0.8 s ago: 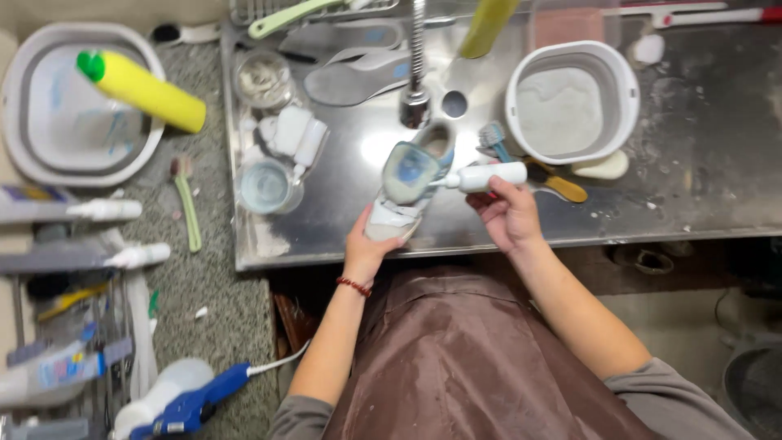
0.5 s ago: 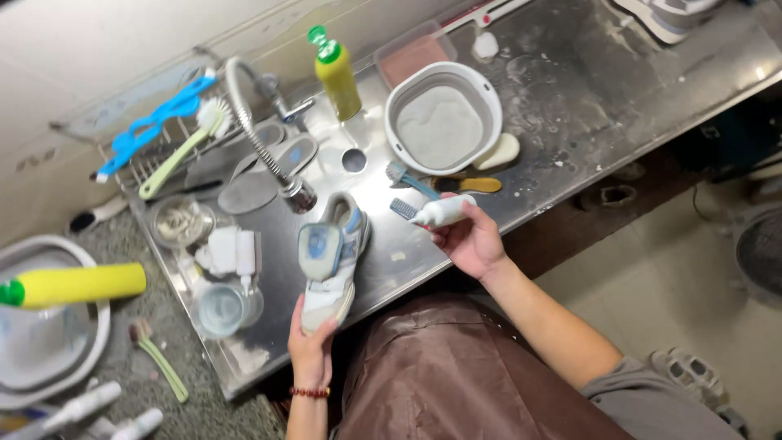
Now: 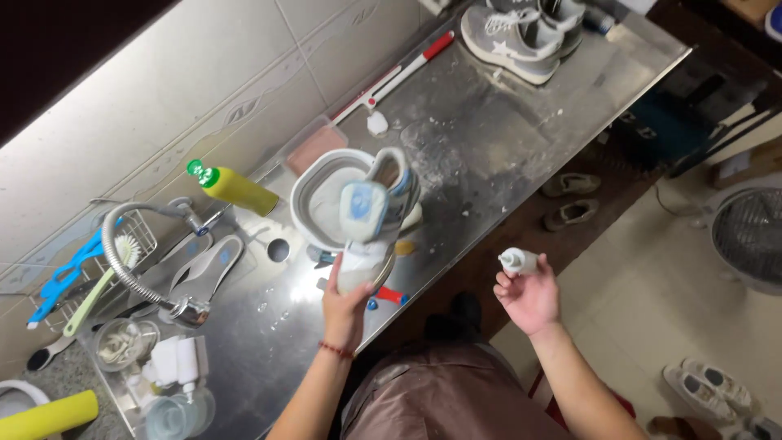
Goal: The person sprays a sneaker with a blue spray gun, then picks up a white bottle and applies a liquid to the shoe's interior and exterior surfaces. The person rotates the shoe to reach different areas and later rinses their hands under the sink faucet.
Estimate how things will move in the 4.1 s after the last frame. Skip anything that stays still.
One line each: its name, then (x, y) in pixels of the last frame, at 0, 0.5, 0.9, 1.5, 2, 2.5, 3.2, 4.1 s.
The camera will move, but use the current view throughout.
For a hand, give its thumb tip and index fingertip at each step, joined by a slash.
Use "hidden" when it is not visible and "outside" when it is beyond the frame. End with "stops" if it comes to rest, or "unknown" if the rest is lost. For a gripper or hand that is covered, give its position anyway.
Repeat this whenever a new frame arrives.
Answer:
white and light blue sneaker: (373, 222) (434, 100) (472, 94) stops
small white squeeze bottle: (518, 262) (596, 250) (510, 227) (301, 436) (225, 410) (238, 409) stops
left hand: (369, 287)/(344, 254) (471, 133)/(425, 122) (426, 231)/(424, 226) (325, 415)/(304, 421) (245, 394)/(224, 397) (254, 390)/(245, 392) (291, 277)/(291, 269) (293, 268)/(285, 257)
right hand: (543, 254)/(514, 256) (606, 269)/(589, 248) (514, 244)/(501, 221) (334, 410)/(308, 406) (270, 244)/(268, 228) (233, 193)/(240, 178) (251, 298)/(240, 270) (285, 251)/(279, 261)

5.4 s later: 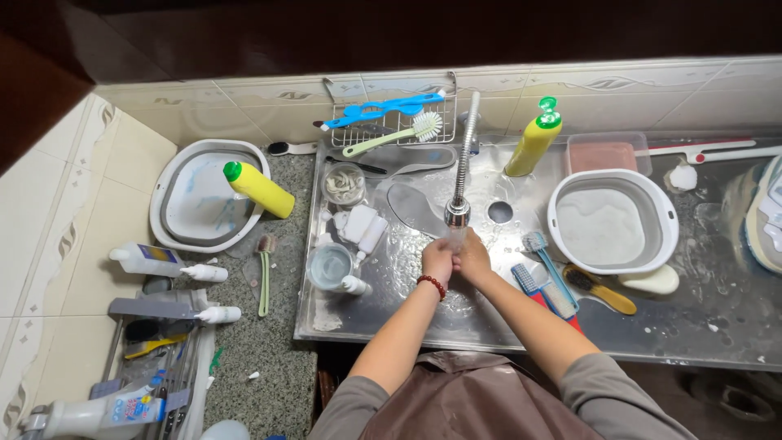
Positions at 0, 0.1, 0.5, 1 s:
grey shoe insole: (422, 215) (424, 227) (444, 244) (456, 273)
right hand: (451, 243)/(462, 234) (458, 257)/(463, 255) (465, 268)/(474, 271) (467, 292)/(467, 300)

